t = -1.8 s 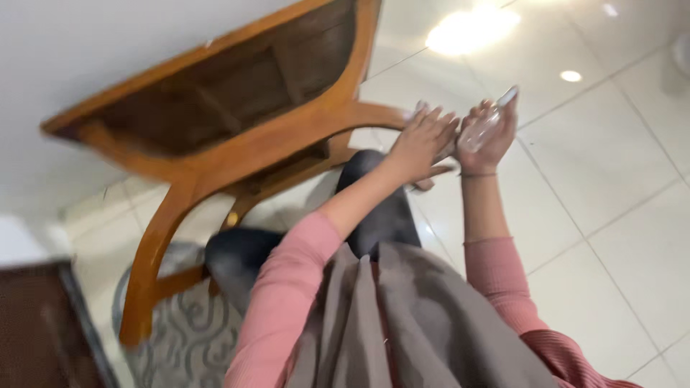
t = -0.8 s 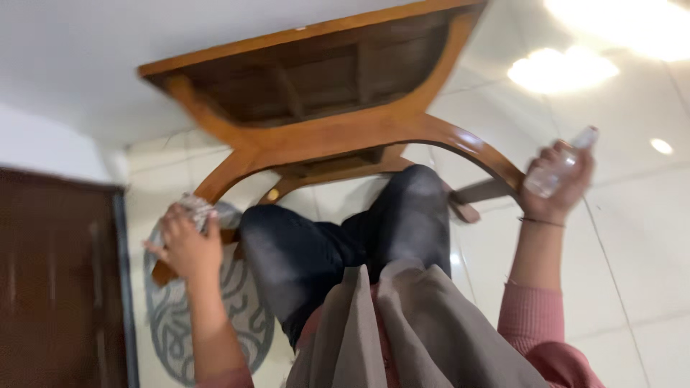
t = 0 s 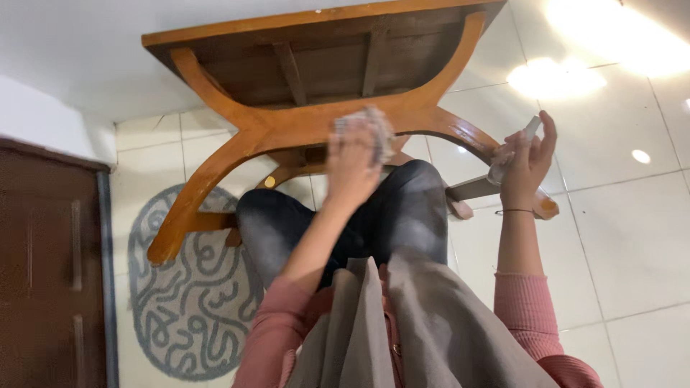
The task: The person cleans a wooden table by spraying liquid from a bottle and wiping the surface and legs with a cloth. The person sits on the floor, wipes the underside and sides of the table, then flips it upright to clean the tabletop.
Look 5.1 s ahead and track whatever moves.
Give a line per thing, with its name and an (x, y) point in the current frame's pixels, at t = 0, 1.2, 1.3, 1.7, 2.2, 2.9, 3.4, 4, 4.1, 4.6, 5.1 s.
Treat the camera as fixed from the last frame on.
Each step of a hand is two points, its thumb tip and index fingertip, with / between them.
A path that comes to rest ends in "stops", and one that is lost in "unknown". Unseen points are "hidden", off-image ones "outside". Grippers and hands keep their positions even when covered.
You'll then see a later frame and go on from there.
checkered cloth: (363, 134) (240, 157) (185, 197) (158, 240) (374, 129) (190, 67) (326, 118) (474, 50) (482, 33) (423, 108) (193, 168)
left hand: (380, 155)/(369, 121) (278, 171)/(237, 146) (221, 202)/(168, 187) (208, 233)/(144, 229) (399, 162)/(378, 114) (235, 74)/(179, 54) (372, 156)/(326, 107) (505, 87)/(486, 35) (513, 73)/(496, 23) (421, 129)/(433, 105) (204, 172)/(185, 154)

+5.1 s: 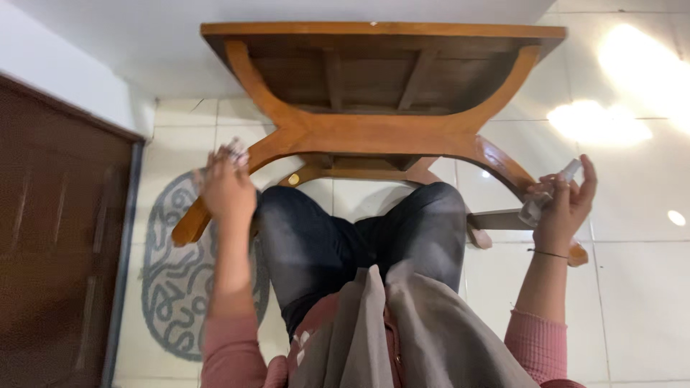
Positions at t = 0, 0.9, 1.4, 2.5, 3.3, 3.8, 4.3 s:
checkered cloth: (229, 160) (276, 143) (277, 136) (274, 107) (250, 79) (244, 82) (235, 88)
small clear spray bottle: (548, 194) (546, 195) (547, 192) (542, 129) (514, 114) (513, 118) (523, 132)
left hand: (238, 165)/(223, 146) (284, 158)/(277, 132) (315, 137)/(277, 125) (291, 119)/(277, 99) (268, 94)/(237, 64) (261, 99)/(230, 68) (256, 106)/(223, 74)
right hand: (559, 176)/(581, 158) (557, 176)/(580, 157) (558, 175)/(580, 156) (571, 107)/(555, 107) (518, 98)/(515, 91) (515, 106)/(516, 95) (523, 119)/(531, 109)

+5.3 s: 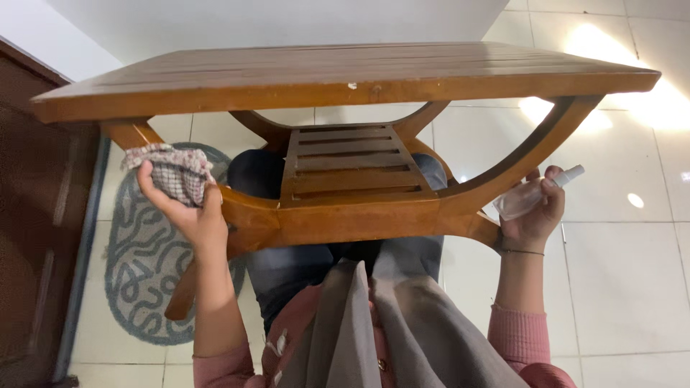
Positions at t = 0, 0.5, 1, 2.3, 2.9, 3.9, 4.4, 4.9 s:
wooden slatted table: (345, 145) (346, 126) (347, 131) (355, 102) (352, 108) (348, 113) (347, 106) (349, 93)
checkered cloth: (172, 172) (172, 204) (170, 211) outside outside outside outside outside
small clear spray bottle: (534, 194) (529, 192) outside (367, 44) outside outside outside outside
left hand: (209, 184)/(152, 166) (210, 210)/(146, 200) (210, 217)/(148, 204) outside outside outside outside outside
right hand: (543, 181)/(548, 176) (536, 180)/(537, 166) outside (369, 52)/(366, 34) outside outside outside outside

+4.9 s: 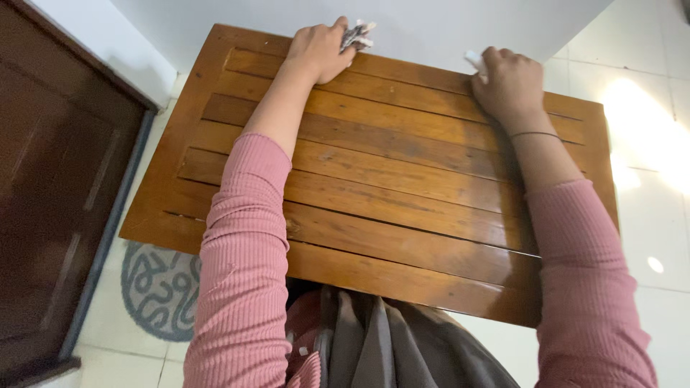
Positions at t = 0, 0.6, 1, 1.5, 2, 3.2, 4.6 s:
wooden slatted table: (383, 172) (382, 171) (384, 169) (387, 169) (389, 169) (369, 168) (369, 168)
checkered cloth: (356, 37) (358, 38) (353, 29) (349, 18) (349, 44) (344, 97) (246, 50)
small clear spray bottle: (478, 65) (479, 63) (482, 52) (482, 48) (475, 44) (423, 147) (454, 117)
left hand: (351, 49)/(341, 25) (351, 47)/(342, 30) (349, 38)/(338, 15) (344, 30)/(332, 8) (350, 56)/(330, 27) (346, 99)/(344, 57) (293, 69)/(259, 35)
right hand: (478, 73)/(489, 66) (480, 69)/(486, 63) (484, 60)/(488, 52) (484, 54)/(489, 49) (479, 52)/(487, 45) (402, 162)/(422, 129) (442, 119)/(447, 87)

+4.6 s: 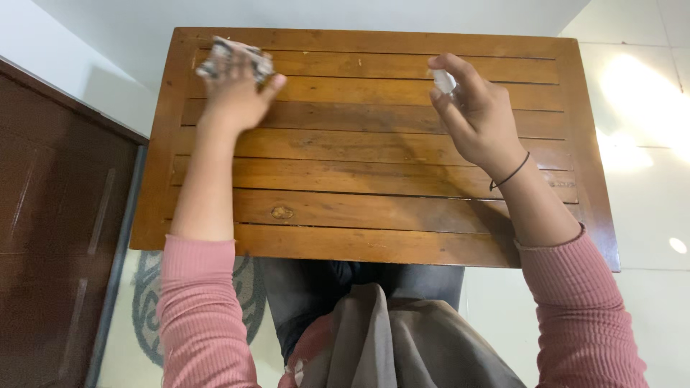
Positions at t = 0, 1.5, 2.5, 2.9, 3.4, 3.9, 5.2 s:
wooden slatted table: (375, 145) (359, 128) (361, 126) (356, 138) (350, 155) (348, 144) (353, 147)
checkered cloth: (235, 63) (190, 161) (195, 160) (187, 154) (181, 176) stops
small clear spray bottle: (448, 89) (324, 196) (328, 204) (547, 203) (599, 213) (597, 202) (620, 202)
left hand: (283, 73)/(245, 47) (212, 183)/(196, 158) (214, 186)/(199, 157) (205, 182)/(192, 152) (202, 200)/(187, 170) (206, 205)/(186, 177) (200, 224)/(180, 179)
right hand: (437, 93)/(437, 62) (338, 227)/(297, 204) (333, 235)/(296, 211) (533, 184)/(545, 176) (588, 195)/(624, 196) (584, 197)/(625, 183) (608, 204)/(662, 190)

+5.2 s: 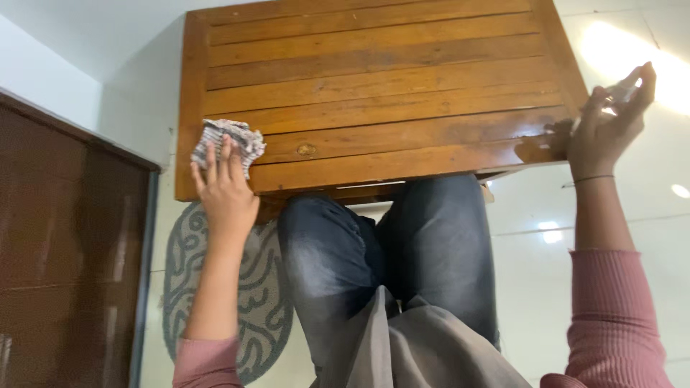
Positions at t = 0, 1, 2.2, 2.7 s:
checkered cloth: (230, 147) (222, 156) (388, 108) (254, 40)
small clear spray bottle: (612, 101) (609, 108) (422, 21) (436, 24)
left hand: (248, 190)/(231, 146) (244, 196)/(228, 153) (399, 136)/(393, 116) (283, 40)/(249, 28)
right hand: (603, 108)/(645, 79) (618, 88)/(650, 60) (411, 27)/outside (423, 13)/outside

